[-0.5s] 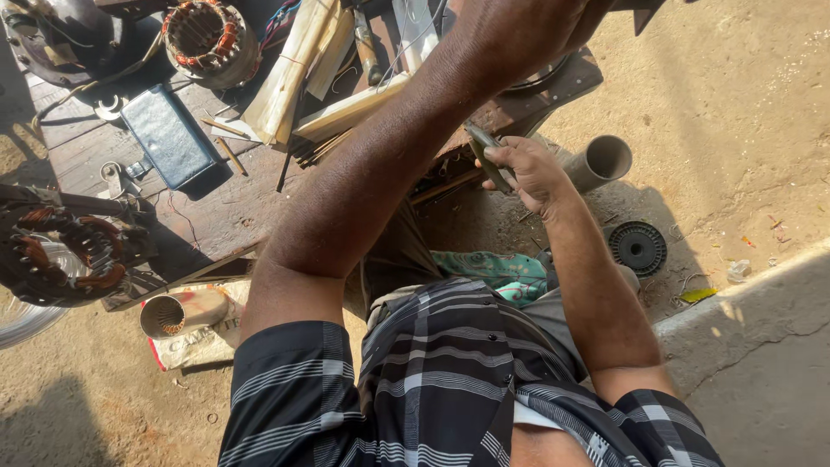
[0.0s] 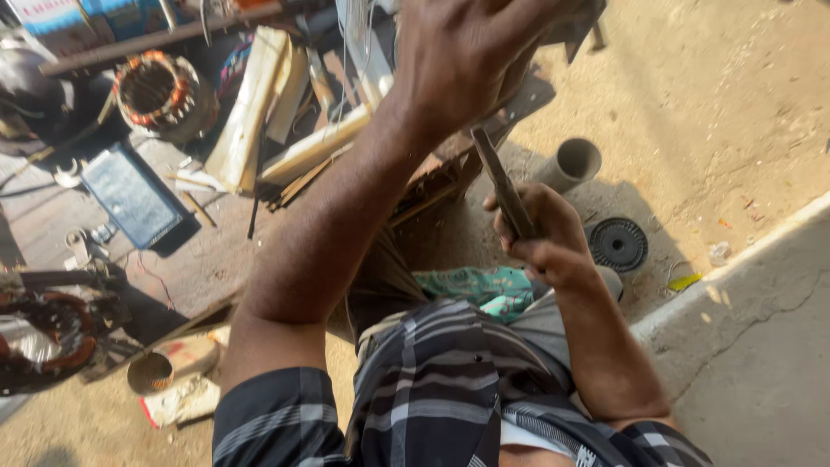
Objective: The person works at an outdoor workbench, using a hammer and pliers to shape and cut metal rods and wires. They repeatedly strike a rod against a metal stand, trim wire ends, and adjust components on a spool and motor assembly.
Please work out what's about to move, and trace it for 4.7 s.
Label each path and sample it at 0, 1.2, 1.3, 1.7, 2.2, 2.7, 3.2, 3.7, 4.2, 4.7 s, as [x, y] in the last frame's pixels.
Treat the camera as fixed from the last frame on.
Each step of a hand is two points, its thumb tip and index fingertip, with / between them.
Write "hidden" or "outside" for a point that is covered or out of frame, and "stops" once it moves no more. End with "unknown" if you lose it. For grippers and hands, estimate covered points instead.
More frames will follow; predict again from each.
metal pliers with dark handles: [506, 192] [594, 4] outside [627, 45] [638, 41] outside outside [624, 59] [631, 92] outside
right hand: [519, 239]/[510, 201] [580, 84]/[643, 35] [588, 77]/[657, 18] [583, 41]/[610, 17] [587, 42]/[606, 13] [599, 35]/[587, 15] [601, 17]/outside [601, 56]/outside [602, 35]/outside outside

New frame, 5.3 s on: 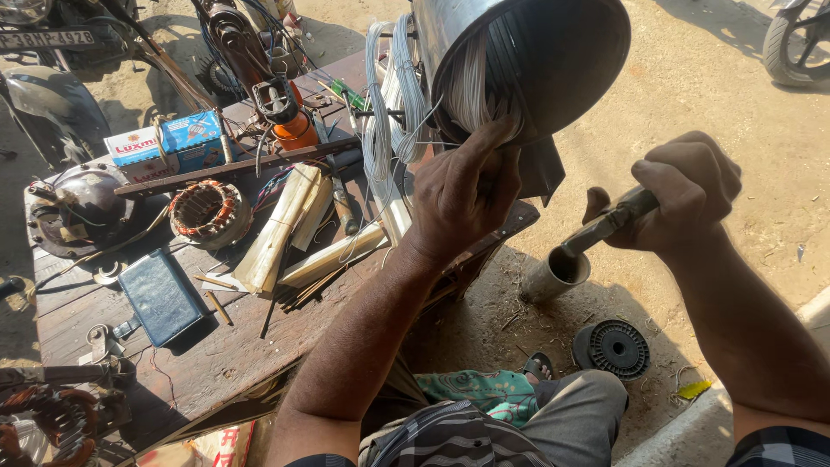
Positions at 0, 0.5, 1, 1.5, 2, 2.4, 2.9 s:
metal pliers with dark handles: [617, 218] [590, 136] [583, 139] [584, 146] [589, 150] [593, 168] [585, 151]
right hand: [582, 194]/[636, 161] [580, 154]/[622, 138] [564, 161]/[611, 142] [571, 155]/[615, 133] [574, 171]/[628, 152] [580, 161]/[624, 149] [580, 159]/[621, 145]

